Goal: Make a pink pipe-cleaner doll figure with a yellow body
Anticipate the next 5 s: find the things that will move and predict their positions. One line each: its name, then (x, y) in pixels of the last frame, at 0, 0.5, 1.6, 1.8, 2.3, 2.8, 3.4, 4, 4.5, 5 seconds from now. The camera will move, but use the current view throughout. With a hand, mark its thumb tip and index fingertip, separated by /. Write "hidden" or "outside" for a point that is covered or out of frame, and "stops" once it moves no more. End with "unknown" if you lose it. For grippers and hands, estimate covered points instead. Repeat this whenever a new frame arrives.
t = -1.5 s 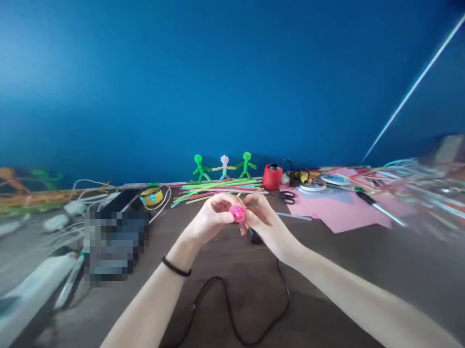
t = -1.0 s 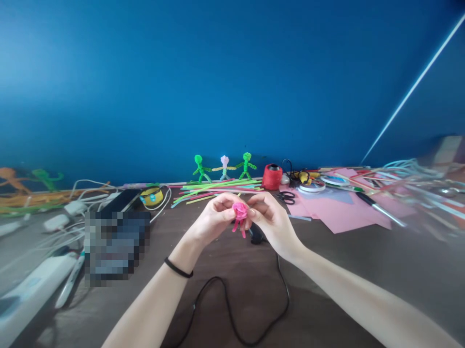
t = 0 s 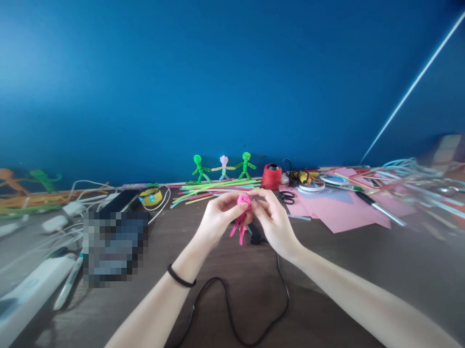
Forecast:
pink pipe-cleaner doll: (243, 214) (245, 222) (243, 226) (242, 225) (242, 229) (241, 232) stops
left hand: (247, 205)/(249, 199) (245, 200)/(250, 200) (247, 205)/(255, 204) (248, 205)/(255, 206) (249, 206)/(259, 208) stops
right hand: (253, 204)/(249, 196) (247, 210)/(245, 195) (245, 212)/(242, 201) (245, 213)/(243, 202) (246, 214)/(244, 204) (246, 215)/(245, 205) stops

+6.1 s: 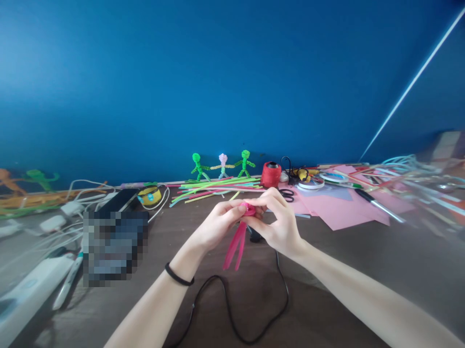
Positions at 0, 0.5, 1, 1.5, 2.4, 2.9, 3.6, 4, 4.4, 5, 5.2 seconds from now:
pink pipe-cleaner doll: (240, 230) (239, 230) (212, 212) (218, 221) (225, 231) (228, 234) (232, 241) stops
black hot glue gun: (254, 232) (254, 232) (242, 216) (252, 209) (263, 203) stops
left hand: (248, 206)/(262, 208) (245, 204)/(255, 207) (207, 188)/(214, 187) (217, 199)/(223, 199) (226, 209)/(231, 210) (229, 211)/(236, 212) (236, 217)/(242, 219) stops
right hand: (244, 217)/(246, 206) (243, 213)/(244, 205) (243, 225)/(241, 228) (254, 214)/(256, 219) (253, 209)/(253, 216) (242, 220)/(240, 217) (237, 224)/(230, 214) stops

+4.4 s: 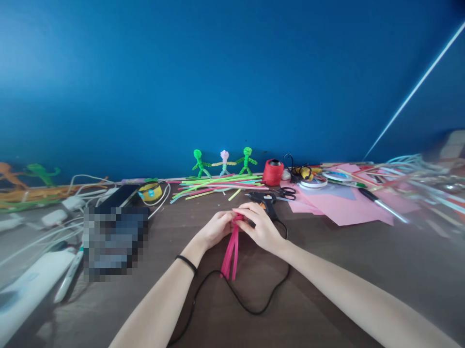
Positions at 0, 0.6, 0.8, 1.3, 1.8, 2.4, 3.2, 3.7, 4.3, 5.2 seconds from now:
pink pipe-cleaner doll: (234, 239) (234, 240) (234, 240) (235, 233) (231, 233) (230, 235) (230, 226) stops
left hand: (239, 216)/(245, 217) (238, 217)/(245, 219) (238, 215)/(245, 218) (238, 218)/(245, 212) (238, 214)/(248, 215) (238, 217)/(248, 223) (236, 209)/(250, 215) (240, 216)/(239, 218) stops
right hand: (238, 221)/(232, 213) (238, 222)/(232, 214) (238, 222)/(234, 213) (243, 217)/(238, 208) (240, 221)/(237, 208) (238, 227)/(233, 211) (244, 215)/(238, 204) (249, 209)/(243, 206) stops

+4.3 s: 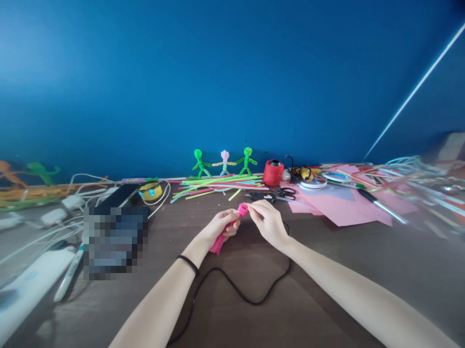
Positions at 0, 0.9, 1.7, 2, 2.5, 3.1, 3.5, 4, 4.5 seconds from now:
pink pipe-cleaner doll: (230, 225) (230, 224) (231, 225) (232, 226) (233, 226) (234, 222) (233, 220) (231, 217) (228, 214)
left hand: (242, 214)/(236, 221) (242, 212)/(238, 218) (244, 214)/(237, 218) (246, 216)/(237, 216) (249, 218)/(237, 217) (240, 215)/(239, 216) (239, 214)/(235, 213) (236, 209)/(229, 211) (232, 206)/(229, 205)
right hand: (251, 210)/(243, 209) (248, 212)/(243, 206) (252, 209)/(244, 202) (247, 212)/(244, 205) (248, 211)/(244, 208) (253, 207)/(247, 198) (257, 208)/(251, 205) (259, 208)/(252, 207) (254, 207)/(247, 206)

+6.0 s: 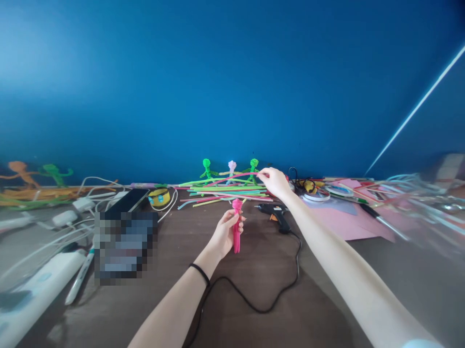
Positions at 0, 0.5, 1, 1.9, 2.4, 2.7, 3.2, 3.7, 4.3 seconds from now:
pink pipe-cleaner doll: (237, 223) (236, 223) (228, 211) (238, 209) (234, 206) (238, 208) (237, 209) (237, 211) (240, 215)
single pink pipe cleaner: (237, 176) (230, 190) (251, 198) (291, 219) (287, 217) (287, 218) (285, 226) (280, 221) (292, 200)
left hand: (240, 216)/(239, 214) (240, 215)/(239, 214) (230, 205)/(227, 203) (242, 203)/(238, 201) (237, 202)/(234, 203) (242, 200)/(240, 202) (239, 198)/(237, 204) (240, 198)/(238, 205) (245, 205)/(241, 211)
right hand: (259, 174)/(258, 177) (249, 189)/(246, 191) (263, 202)/(262, 209) (249, 208)/(242, 205) (245, 205)/(245, 209) (246, 204)/(246, 205) (247, 205)/(243, 205) (246, 203)/(250, 206) (250, 212)/(249, 210)

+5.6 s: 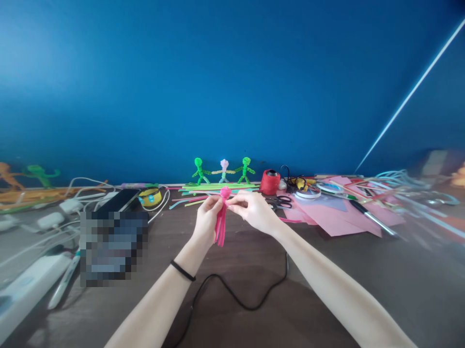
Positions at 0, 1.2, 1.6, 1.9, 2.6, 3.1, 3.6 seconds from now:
pink pipe-cleaner doll: (222, 212) (238, 221) (239, 219) (235, 215) (220, 210) (226, 211) (227, 210)
single pink pipe cleaner: (282, 219) (288, 203) (290, 205) (287, 204) (244, 206) stops
left hand: (226, 199)/(224, 201) (244, 220)/(239, 223) (239, 218)/(238, 221) (236, 214)/(232, 213) (228, 200)/(223, 200) (232, 203)/(229, 204) (234, 201)/(230, 203)
right hand: (229, 207)/(225, 207) (242, 209)/(241, 212) (243, 207)/(246, 211) (240, 205)/(244, 211) (234, 208)/(233, 210) (234, 212)/(231, 212) (235, 213)/(231, 209)

